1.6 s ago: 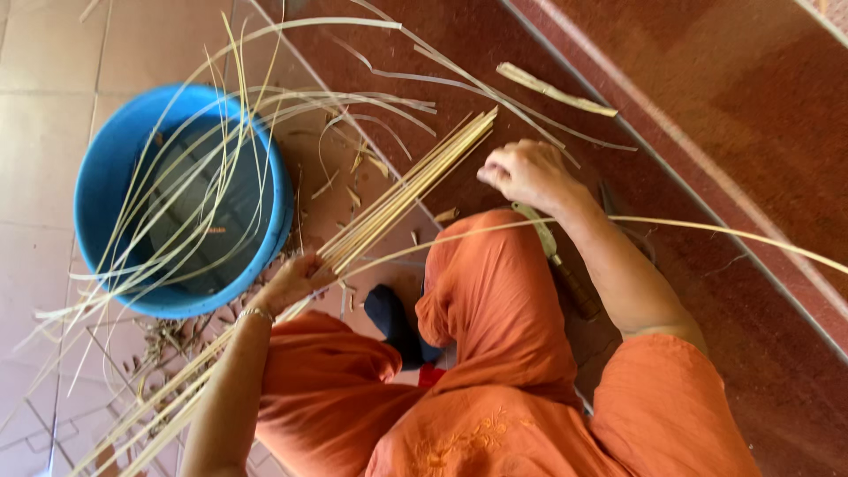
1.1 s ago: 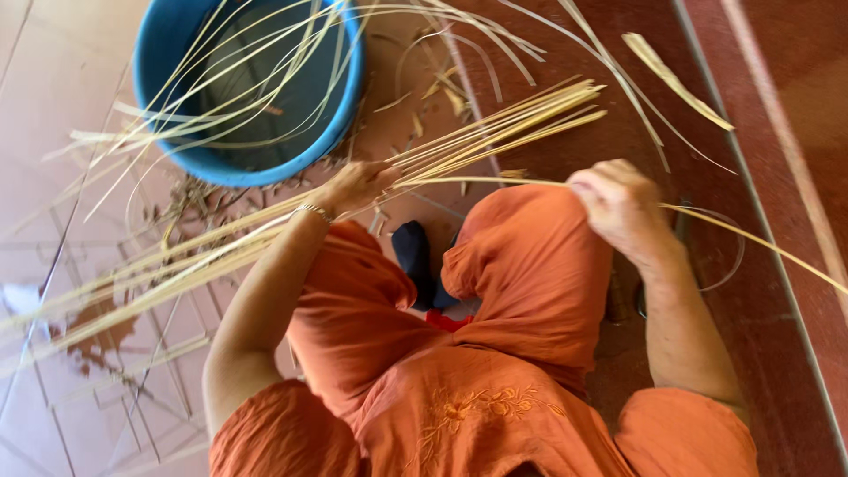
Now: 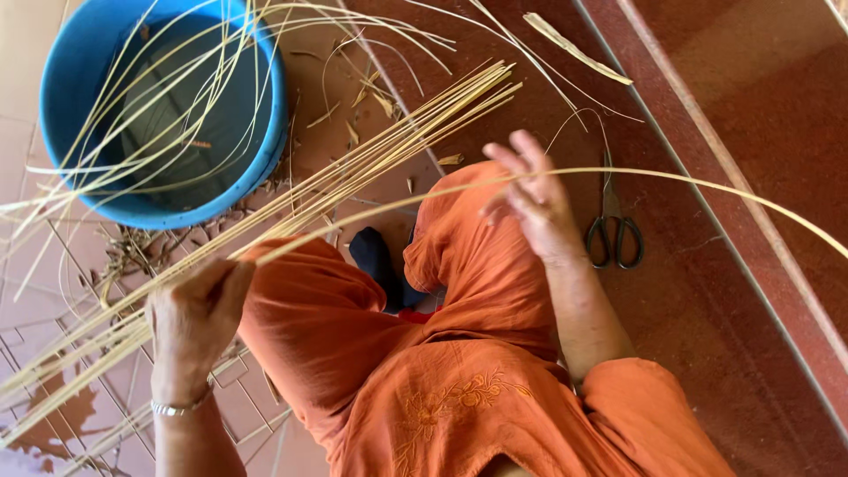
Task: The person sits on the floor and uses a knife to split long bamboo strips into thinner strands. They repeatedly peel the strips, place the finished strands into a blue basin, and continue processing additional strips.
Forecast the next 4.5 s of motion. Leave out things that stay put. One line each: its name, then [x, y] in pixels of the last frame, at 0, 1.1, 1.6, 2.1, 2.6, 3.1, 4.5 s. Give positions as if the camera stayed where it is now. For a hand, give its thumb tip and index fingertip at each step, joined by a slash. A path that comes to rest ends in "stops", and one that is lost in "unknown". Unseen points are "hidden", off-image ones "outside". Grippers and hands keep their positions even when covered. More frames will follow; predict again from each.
long bamboo strip: [424, 197] [482, 157] [347, 134] [303, 126] [309, 179] [249, 198] [254, 305]
knife with wooden handle: [568, 237] [568, 237] [568, 237] [568, 237] [565, 224] [736, 221] [221, 390]
thin curled bamboo fiber: [583, 110] [583, 110] [583, 110] [696, 163] [528, 83] stops
left hand: [246, 266]/[240, 278] [390, 240]/[399, 251] [319, 203]/[323, 199] [233, 243]/[236, 232] [247, 273]/[245, 269] [180, 310]/[171, 305] [249, 365]/[248, 351]
right hand: [515, 185]/[521, 139] [453, 197]/[440, 186] [488, 231]/[470, 224] [708, 160]/[723, 154] [560, 245]/[578, 214] [727, 223]/[755, 202] [280, 351]/[242, 338]

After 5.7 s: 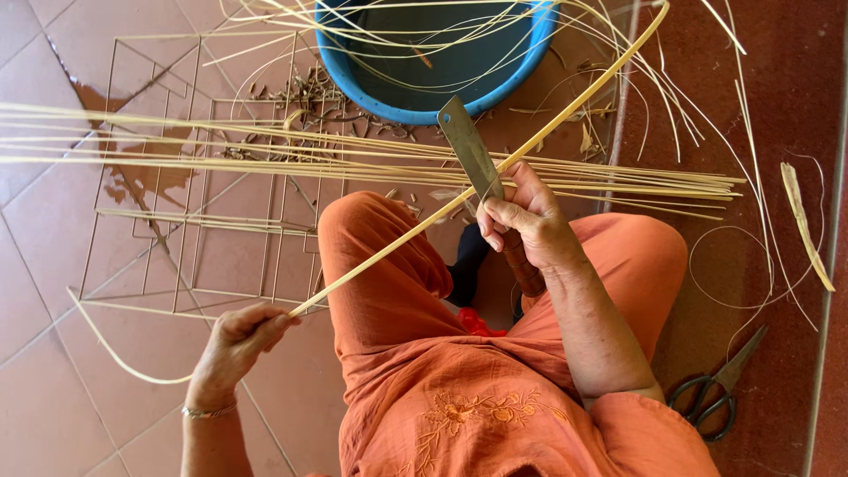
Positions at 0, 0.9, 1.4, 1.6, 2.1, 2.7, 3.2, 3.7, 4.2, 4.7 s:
long bamboo strip: [398, 244] [338, 243] [315, 249] [363, 302] [329, 303] [289, 326] [267, 329] [287, 331] [304, 340] [336, 306]
knife with wooden handle: [492, 195] [540, 169] [541, 175] [492, 195] [467, 217] [530, 184] [615, 170] [607, 199] [582, 187] [639, 181]
fine bamboo shaving: hidden hidden [431, 257] [449, 277] [418, 273] [496, 232] [516, 234] [535, 235] [488, 273] [478, 258]
left hand: [285, 320]/[294, 323] [171, 332]/[182, 336] [177, 317]/[180, 296] [286, 248]/[283, 222] [430, 234]/[426, 233] [377, 263]/[377, 263] [343, 271]/[346, 271] [405, 278]/[411, 274] [477, 242]/[483, 248] [332, 207]/[332, 218]
right hand: [490, 203]/[487, 182] [530, 168]/[533, 154] [534, 170]/[540, 155] [483, 198]/[486, 181] [467, 224]/[466, 209] [531, 187]/[533, 173] [618, 158]/[619, 145] [598, 180]/[582, 152] [549, 188]/[555, 179] [614, 161]/[625, 156]

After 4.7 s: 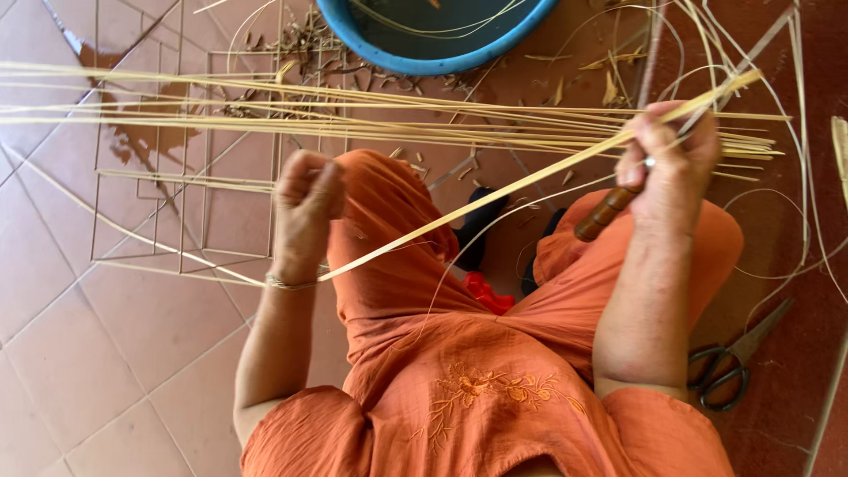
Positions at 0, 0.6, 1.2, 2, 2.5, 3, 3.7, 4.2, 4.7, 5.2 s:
long bamboo strip: [338, 272] [321, 272] [361, 254] [329, 267] [353, 256] [373, 246] [240, 317] [184, 263] [234, 237] [273, 278]
knife with wooden handle: [669, 143] [671, 156] [687, 156] [692, 150] [674, 165] [659, 178] [594, 175] [581, 156] [606, 200] [576, 193]
fine bamboo shaving: [490, 223] [487, 266] [444, 297] [441, 287] [201, 301] [124, 427] [156, 349] stops
left hand: [334, 166]/[333, 178] [392, 254]/[395, 238] [354, 233]/[350, 231] [388, 252]/[390, 249] [128, 275]/[151, 276] [184, 353]/[131, 326] [369, 272]/[372, 259] [261, 214]/[262, 212] [330, 199]/[329, 199] [524, 199]/[531, 167]
right hand: [642, 122]/[655, 116] [690, 106]/[692, 113] [717, 101]/[709, 123] [731, 96]/[718, 115] unknown

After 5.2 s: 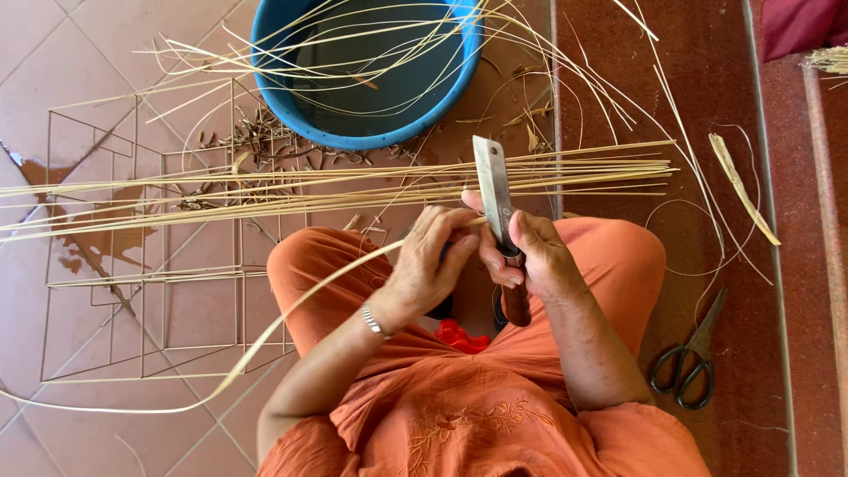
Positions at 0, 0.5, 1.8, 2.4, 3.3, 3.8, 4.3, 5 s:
long bamboo strip: [245, 360] [247, 340] [227, 351] [226, 351] [229, 354] [223, 353] [231, 352] [236, 342]
knife with wooden handle: [505, 232] [515, 260] [506, 268] [505, 266] [497, 266] [496, 261] [514, 254] [510, 253]
left hand: [465, 242]/[465, 215] [471, 228]/[472, 225] [472, 236]/[474, 238] [471, 236]/[471, 236] [472, 241]/[468, 236] [471, 239]/[468, 235] [470, 235]/[464, 240] [488, 236]/[480, 239]
right hand: [528, 211]/[471, 193] [538, 243]/[482, 214] [533, 257]/[482, 228] [531, 258]/[480, 226] [521, 257]/[477, 229] [517, 243]/[476, 227] [535, 230]/[474, 228] [532, 229]/[489, 230]

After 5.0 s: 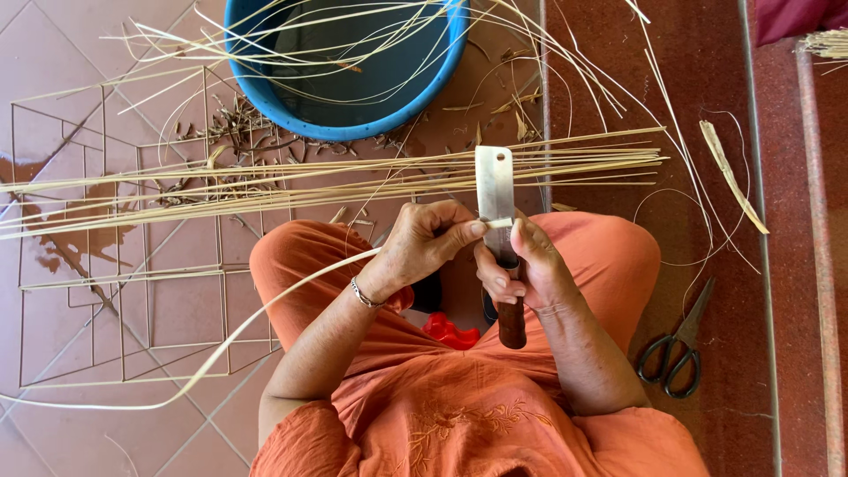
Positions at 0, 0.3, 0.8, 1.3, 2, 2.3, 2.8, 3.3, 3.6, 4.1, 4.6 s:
long bamboo strip: [219, 351] [255, 349] [259, 340] [253, 403] [228, 413] [231, 394] [277, 330] [290, 306] [308, 295] [344, 249] [409, 182]
knife with wooden handle: [504, 248] [536, 235] [541, 236] [536, 239] [517, 189] [548, 164] [618, 132] [636, 128] [486, 206] [448, 208] [484, 163]
thin yellow bamboo layer: hidden hidden hidden hidden hidden [473, 179] [306, 181] [207, 162] [276, 143] [526, 41] [240, 147]
left hand: [480, 230]/[472, 232] [479, 222]/[472, 226] [505, 216]/[494, 225] [551, 221]/[572, 183] [528, 178]/[520, 174] [441, 171]/[444, 170] [148, 216]/[159, 219] outside [105, 188]/[137, 183] [398, 180]/[332, 70] [396, 146]/[410, 146]
right hand: [527, 222]/[481, 223] [568, 217]/[493, 213] [569, 213]/[503, 210] [551, 210]/[518, 226] [503, 184]/[500, 185] [534, 141]/[526, 144] [607, 102]/[600, 102] [635, 100]/[618, 85] [483, 174]/[459, 170] [435, 185]/[426, 191] [471, 137]/[465, 148]

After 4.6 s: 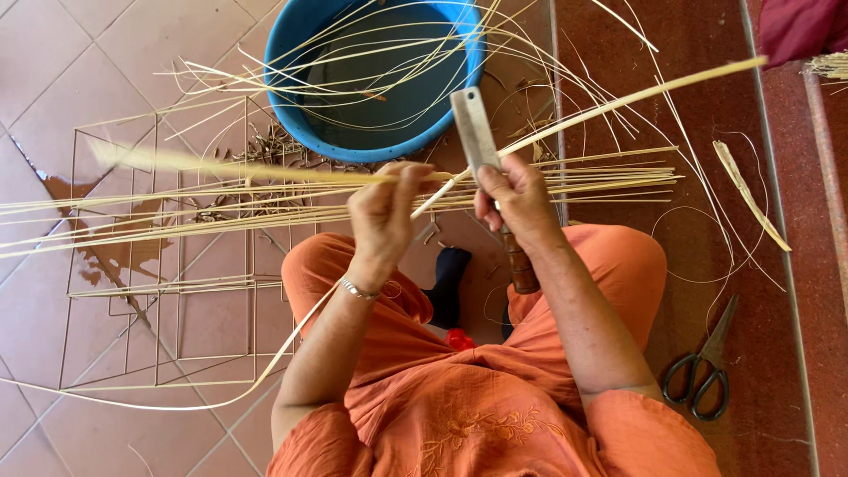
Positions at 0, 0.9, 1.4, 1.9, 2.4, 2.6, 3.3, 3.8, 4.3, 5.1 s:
long bamboo strip: [424, 207] [433, 190] [439, 206] [462, 177] [488, 152] [504, 144] [525, 142] [552, 148] [522, 124] [571, 121]
knife with wooden handle: [494, 191] [656, 130] [555, 186] [436, 246] [438, 234] [458, 217] [590, 156] [514, 201] [437, 255] [456, 241]
thin yellow bamboo layer: [278, 174] [226, 256] [206, 225] [217, 200] [254, 124] [188, 158] [181, 243] [181, 238] [208, 108] [422, 90]
left hand: [413, 173]/[426, 174] [85, 314]/[127, 303] [68, 272]/[106, 270] [130, 225]/[171, 193] [441, 190]/[429, 187] [395, 175]/[402, 175] [87, 272]/[130, 263] [130, 249]/[169, 245] [306, 186]/[301, 155] [434, 172]/[424, 171]
right hand: [482, 167]/[477, 178] [654, 97]/[647, 109] [555, 156]/[537, 155] [420, 224]/[413, 228] [421, 221]/[420, 224] [441, 197]/[439, 201] [580, 133]/[575, 138] [507, 181]/[489, 177] [419, 242]/[406, 242] [436, 216]/[432, 226]

